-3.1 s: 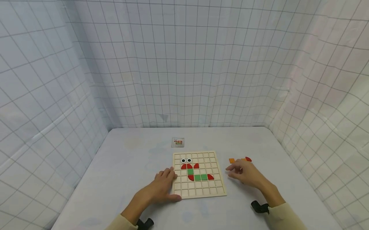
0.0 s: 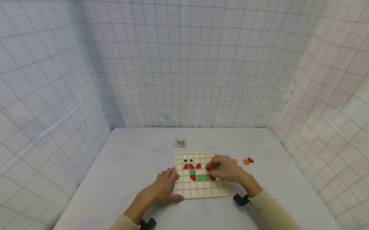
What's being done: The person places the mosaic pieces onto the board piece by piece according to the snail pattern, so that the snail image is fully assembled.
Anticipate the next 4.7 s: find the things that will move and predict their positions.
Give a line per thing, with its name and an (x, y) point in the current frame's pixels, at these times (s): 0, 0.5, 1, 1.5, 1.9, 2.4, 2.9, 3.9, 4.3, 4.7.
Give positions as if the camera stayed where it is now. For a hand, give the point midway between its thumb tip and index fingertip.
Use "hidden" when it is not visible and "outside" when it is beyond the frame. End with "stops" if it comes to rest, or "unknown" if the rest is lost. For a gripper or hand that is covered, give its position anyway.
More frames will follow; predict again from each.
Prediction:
red quarter-circle mosaic tile: (209, 169) (201, 171) stops
right hand: (203, 170) (194, 173) (193, 175) (194, 173) (194, 173) (194, 172) (199, 168) (224, 161) stops

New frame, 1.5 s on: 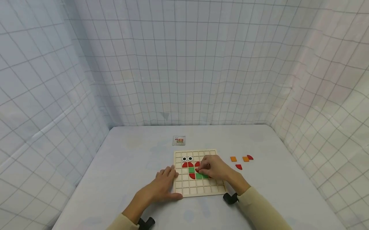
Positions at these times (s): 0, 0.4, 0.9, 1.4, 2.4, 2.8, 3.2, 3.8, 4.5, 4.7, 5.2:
orange square mosaic tile: (234, 159) (234, 159) (234, 159) (234, 159) (234, 159) (233, 159) (233, 160) (232, 161) (227, 160) (225, 160) (215, 162)
right hand: (193, 172) (193, 172) (193, 171) (198, 166) (223, 159) (227, 160) (226, 160) (226, 160) (221, 160) (218, 160) (209, 162)

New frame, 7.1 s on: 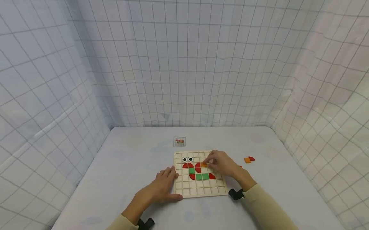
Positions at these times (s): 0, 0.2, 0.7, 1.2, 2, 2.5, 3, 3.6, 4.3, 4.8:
orange square mosaic tile: (247, 160) (247, 160) (247, 160) (247, 160) (247, 161) (246, 161) (243, 160) (228, 161) (208, 171) (205, 171)
right hand: (200, 165) (205, 163) (223, 159) (238, 160) (240, 162) (240, 162) (236, 160) (222, 162) (202, 171) (199, 171)

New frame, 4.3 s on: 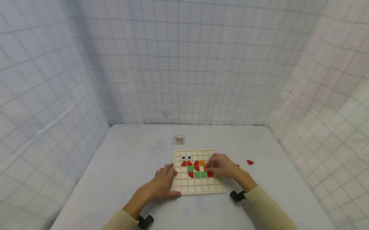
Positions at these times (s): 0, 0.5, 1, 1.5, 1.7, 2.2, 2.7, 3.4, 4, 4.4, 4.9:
red quarter-circle mosaic tile: (238, 165) (238, 165) (238, 165) (238, 165) (238, 165) (238, 165) (235, 164) (228, 163) (210, 160) (208, 162) (208, 162)
right hand: (200, 169) (198, 170) (198, 167) (210, 163) (216, 163) (227, 166) (228, 167) (222, 162) (204, 160) (201, 160) (201, 161)

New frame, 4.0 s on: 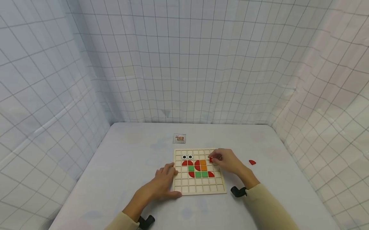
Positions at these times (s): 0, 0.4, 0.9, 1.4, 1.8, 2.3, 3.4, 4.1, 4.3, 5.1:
red quarter-circle mosaic tile: (252, 162) (252, 162) (252, 162) (252, 162) (252, 162) (252, 162) (251, 162) (249, 164) (247, 164) (237, 167)
right hand: (205, 159) (202, 159) (202, 161) (202, 161) (203, 164) (221, 160) (244, 163) (242, 164) (241, 165) (229, 167)

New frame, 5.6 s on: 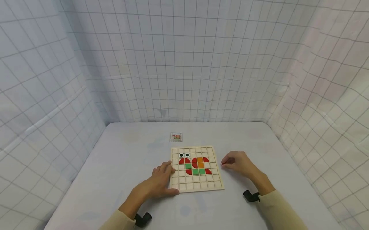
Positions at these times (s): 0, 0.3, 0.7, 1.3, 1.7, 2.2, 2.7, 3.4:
red quarter-circle mosaic tile: (223, 165) (215, 164) (209, 165) stops
right hand: (216, 165) (209, 165) (202, 167) stops

